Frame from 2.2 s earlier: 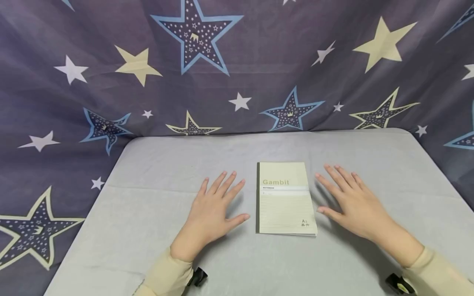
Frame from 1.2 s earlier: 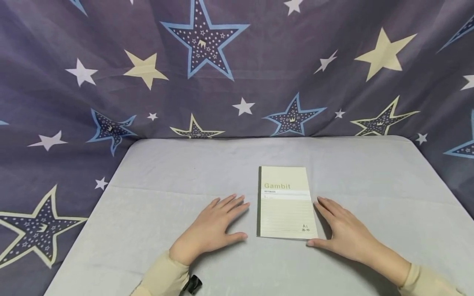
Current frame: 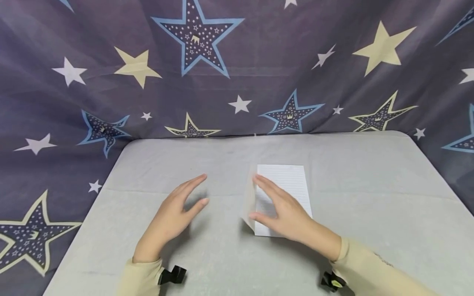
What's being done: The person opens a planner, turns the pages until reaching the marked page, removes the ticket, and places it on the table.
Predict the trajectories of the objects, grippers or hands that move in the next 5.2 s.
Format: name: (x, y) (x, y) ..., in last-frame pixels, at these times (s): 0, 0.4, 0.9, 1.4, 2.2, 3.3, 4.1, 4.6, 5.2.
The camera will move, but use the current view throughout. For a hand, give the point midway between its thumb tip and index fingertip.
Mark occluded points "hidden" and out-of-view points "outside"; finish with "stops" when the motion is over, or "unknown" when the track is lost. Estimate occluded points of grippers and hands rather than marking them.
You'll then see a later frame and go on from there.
pale green lined notebook: (276, 197) (256, 196) stops
left hand: (203, 188) (202, 195) (208, 212) (208, 213) (208, 214) (199, 210) (210, 208) (210, 213) (209, 213)
right hand: (247, 196) (240, 223) (268, 222) (297, 221) (294, 218) (241, 209) (251, 236) (296, 221) (297, 224)

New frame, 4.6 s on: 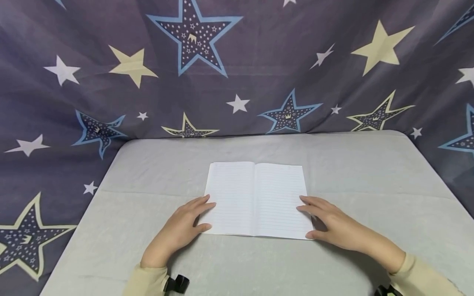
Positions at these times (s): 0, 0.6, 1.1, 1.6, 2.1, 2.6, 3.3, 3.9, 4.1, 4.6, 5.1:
left hand: (208, 214) (207, 214) (207, 214) (207, 214) (199, 211) (195, 201) (209, 214) (209, 214) unknown
right hand: (295, 221) (296, 224) (296, 210) (281, 189) (244, 207) (244, 224) (282, 222) (295, 220) (294, 218) (286, 199) (242, 208)

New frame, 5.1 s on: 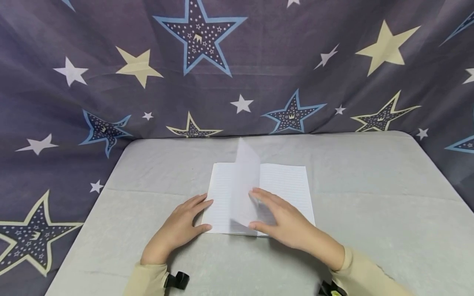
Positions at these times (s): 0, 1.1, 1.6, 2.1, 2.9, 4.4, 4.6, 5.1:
right hand: (246, 207) (275, 215) (297, 222) (295, 215) (256, 203) (295, 218) (300, 218) (298, 215)

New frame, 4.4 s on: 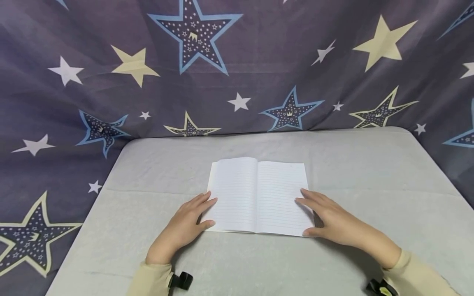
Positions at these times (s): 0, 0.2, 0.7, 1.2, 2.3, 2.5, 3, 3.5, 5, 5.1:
left hand: (211, 210) (210, 210) (209, 212) (207, 213) (202, 203) (209, 208) (208, 211) unknown
right hand: (294, 215) (299, 215) (297, 212) (284, 195) (244, 224) (247, 226) (284, 218) (297, 218) (242, 216) (241, 221)

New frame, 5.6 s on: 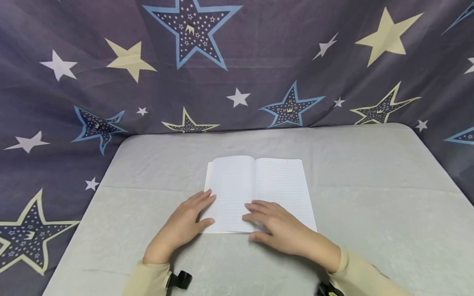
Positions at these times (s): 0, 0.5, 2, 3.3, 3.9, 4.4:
right hand: (243, 226) (287, 212) (270, 198) (243, 223) (296, 214) (300, 213)

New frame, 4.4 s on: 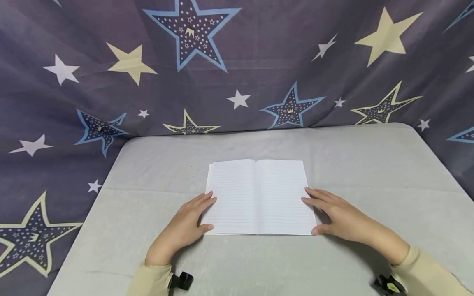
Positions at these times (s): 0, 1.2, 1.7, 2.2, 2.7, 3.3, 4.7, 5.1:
left hand: (210, 211) (209, 212) (201, 209) (204, 202) (207, 210) (207, 210) (205, 211) (202, 209)
right hand: (301, 214) (275, 194) (245, 213) (244, 229) (274, 216) (300, 213) (261, 201) (243, 212)

